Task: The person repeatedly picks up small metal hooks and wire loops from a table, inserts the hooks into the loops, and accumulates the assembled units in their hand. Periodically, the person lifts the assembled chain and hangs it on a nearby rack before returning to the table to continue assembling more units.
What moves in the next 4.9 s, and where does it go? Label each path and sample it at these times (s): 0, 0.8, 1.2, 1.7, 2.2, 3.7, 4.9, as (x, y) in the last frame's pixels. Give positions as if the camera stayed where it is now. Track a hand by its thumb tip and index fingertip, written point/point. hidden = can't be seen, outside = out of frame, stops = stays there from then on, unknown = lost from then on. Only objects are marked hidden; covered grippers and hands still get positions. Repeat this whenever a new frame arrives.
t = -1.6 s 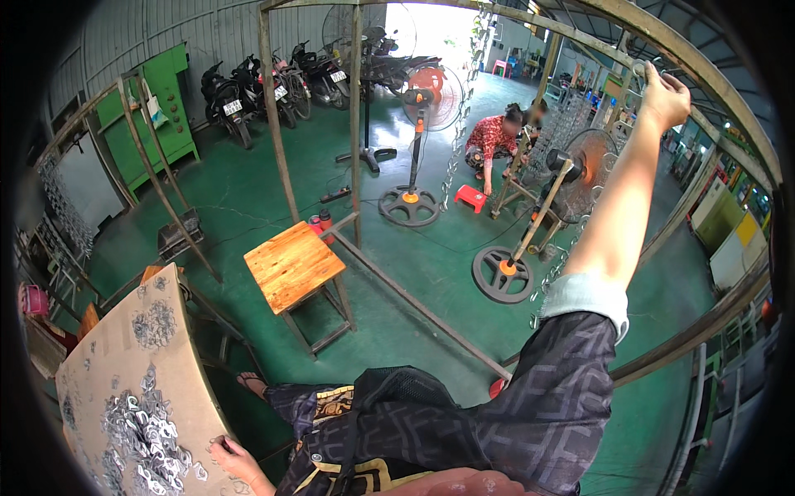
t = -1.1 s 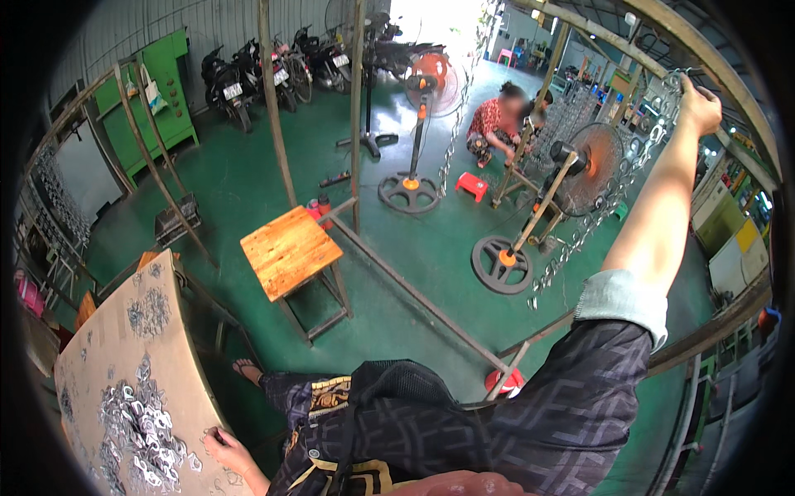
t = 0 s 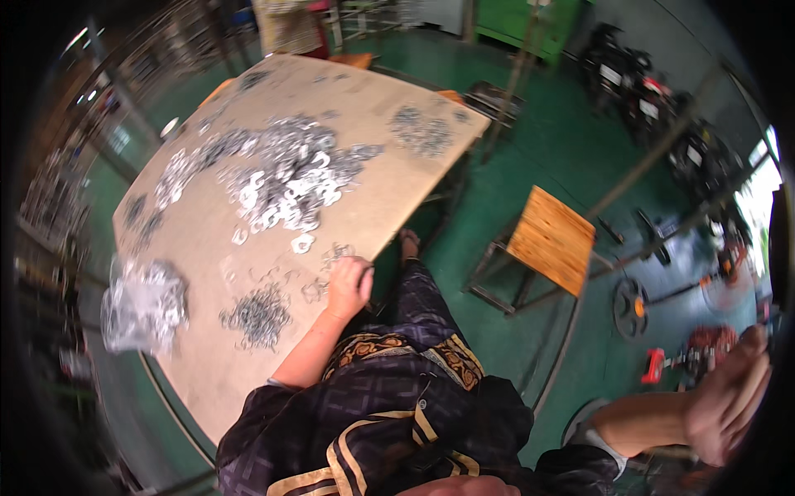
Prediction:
short chain of hooks and wire loops: hidden hidden hidden (315, 244) (314, 261) (314, 249) (329, 224)
left hand: (369, 272)/(368, 267) (294, 285)/(291, 282) (303, 270)/(302, 269) (309, 286)/(305, 286) (312, 269)/(308, 269) (324, 265)/(318, 263) (306, 288)/(304, 290)

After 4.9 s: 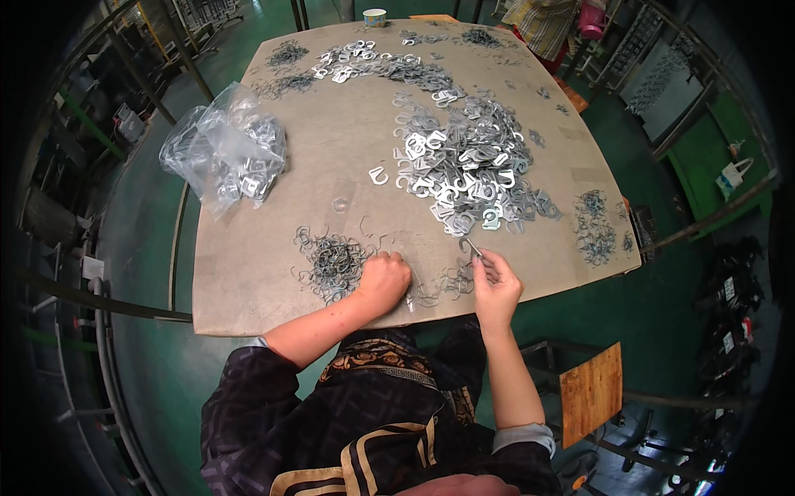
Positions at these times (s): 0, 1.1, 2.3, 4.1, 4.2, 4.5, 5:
short chain of hooks and wire loops: (472, 250) (435, 256) (438, 304) (487, 348) (487, 348) (475, 352) (465, 346)
left hand: (396, 275)/(392, 274) (431, 258)/(430, 253) (436, 297)/(437, 293) (382, 259)/(382, 244) (372, 249)/(370, 233) (380, 251)/(385, 238) (405, 241)/(407, 237)
right hand: (476, 262)/(479, 251) (473, 228)/(479, 209) (519, 235)/(520, 230) (486, 352)/(492, 332) (486, 351)/(493, 331) (482, 353)/(487, 332) (469, 351)/(475, 329)

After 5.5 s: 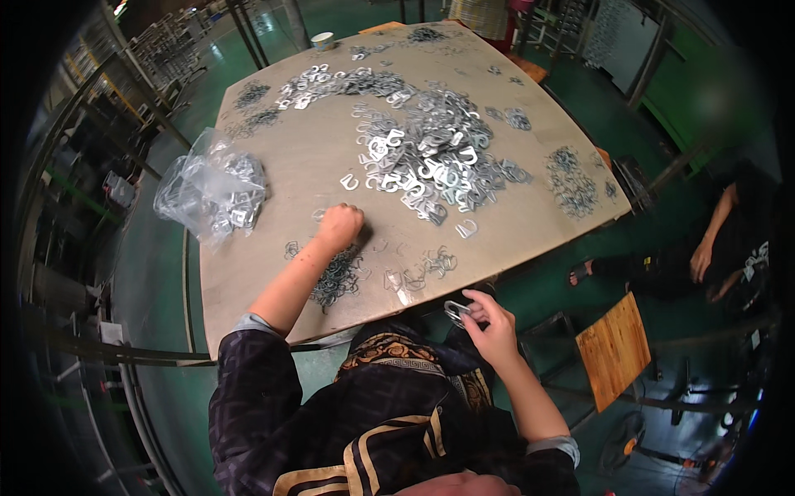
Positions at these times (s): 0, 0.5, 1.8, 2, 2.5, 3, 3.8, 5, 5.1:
short chain of hooks and wire loops: (458, 312) (458, 309) (459, 301) (461, 304) (460, 306) (455, 307) (455, 295) (450, 329) (448, 329)
flat metal hook: (466, 228) (466, 228) (464, 287) (462, 297) hidden hidden hidden hidden hidden
left hand: (351, 222)/(351, 222) (452, 308)/(451, 307) (452, 316)/(450, 311) (454, 320)/(450, 314) (378, 253)/(376, 252) (424, 268)/(427, 269) (447, 304)/(447, 298) (447, 326)/(443, 321) (448, 328)/(444, 323)
right hand: (464, 316)/(467, 294) (461, 316)/(468, 290) (467, 300)/(463, 282) (468, 308)/(467, 285) (467, 313)/(468, 287) (465, 313)/(472, 285) (451, 310)/(465, 280) (488, 248)/(494, 238) (479, 232)/(487, 218)

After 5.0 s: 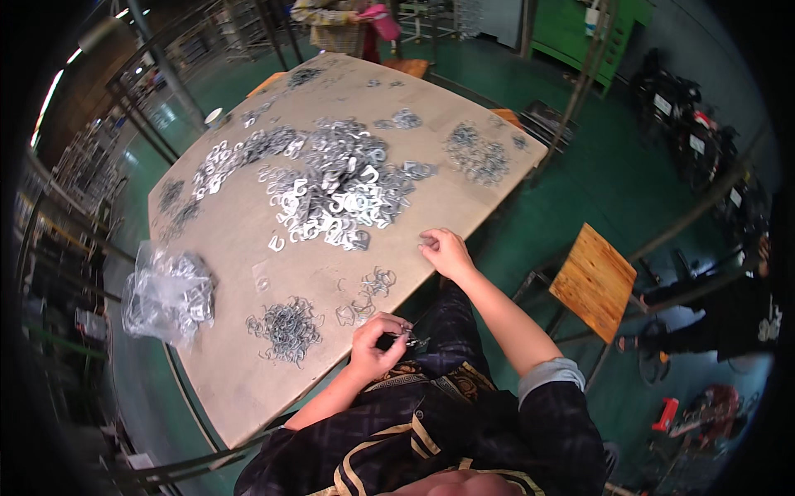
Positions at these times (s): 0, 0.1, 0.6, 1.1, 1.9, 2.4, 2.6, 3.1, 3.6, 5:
short chain of hooks and wire loops: (409, 337) (407, 338) (407, 340) (406, 343) (406, 323) (408, 318) (409, 319) (410, 321) (412, 320) (404, 325)
flat metal hook: hidden hidden hidden (398, 234) (397, 290) (405, 313) hidden hidden hidden hidden
left hand: (406, 336)/(399, 333) (407, 338)/(400, 335) (408, 342)/(403, 339) (414, 344)/(410, 340) (410, 329)/(404, 324) (414, 334)/(409, 326) (354, 326)/(348, 315) (317, 297)/(314, 287) (309, 302)/(310, 299) (400, 321)/(402, 319)
right hand: (420, 249)/(422, 238) (406, 238)/(408, 223) (385, 227)/(395, 221) (403, 244)/(403, 235) (406, 286)/(403, 284) (420, 310)/(416, 305) (425, 311)/(421, 306) (426, 314)/(422, 308) (421, 319)/(417, 312) (411, 323)/(411, 316)

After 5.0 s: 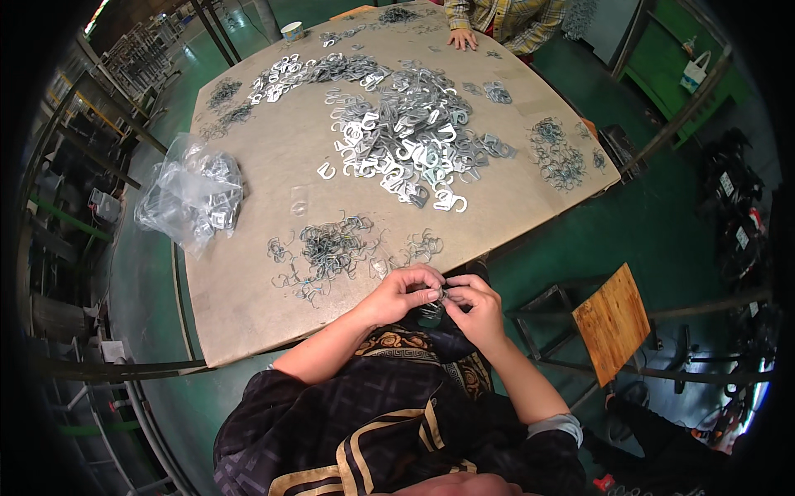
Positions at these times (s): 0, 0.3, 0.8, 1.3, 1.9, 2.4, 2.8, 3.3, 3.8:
flat metal hook: (445, 200) (445, 200) (445, 202) (439, 231) (438, 278) hidden hidden hidden hidden
left hand: (436, 295)/(439, 294) (436, 290)/(437, 288) (440, 307)/(441, 303) (436, 304)/(435, 298) (439, 300)/(434, 296) (370, 250)/(368, 249) (364, 234)/(364, 238) (431, 293)/(430, 284) (435, 299)/(432, 293)
right hand: (445, 300)/(447, 292) (443, 301)/(445, 294) (446, 213)/(457, 198) (441, 236)/(441, 223) (445, 286)/(442, 264) (449, 291)/(443, 271) (447, 290)/(444, 266) (438, 294)/(444, 262) (439, 299)/(440, 272)

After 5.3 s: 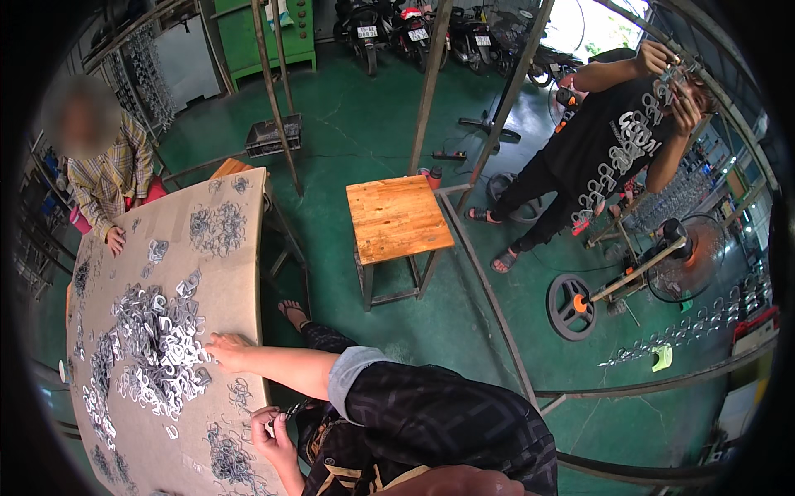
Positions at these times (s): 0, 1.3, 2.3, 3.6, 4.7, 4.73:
short chain of hooks and wire loops: (284, 415) (292, 415) (295, 413) (294, 414) (272, 393) (272, 394)
left hand: (279, 415)/(275, 419) (283, 414)/(278, 416) (287, 412)/(281, 415) (287, 414)/(282, 416) (284, 391)/(279, 392) (285, 391)/(280, 392)
right hand: (223, 365)/(210, 352) (222, 362)/(211, 351) (223, 363)/(212, 352) (223, 363)/(212, 354) (267, 387)/(260, 382) (268, 387)/(261, 382)

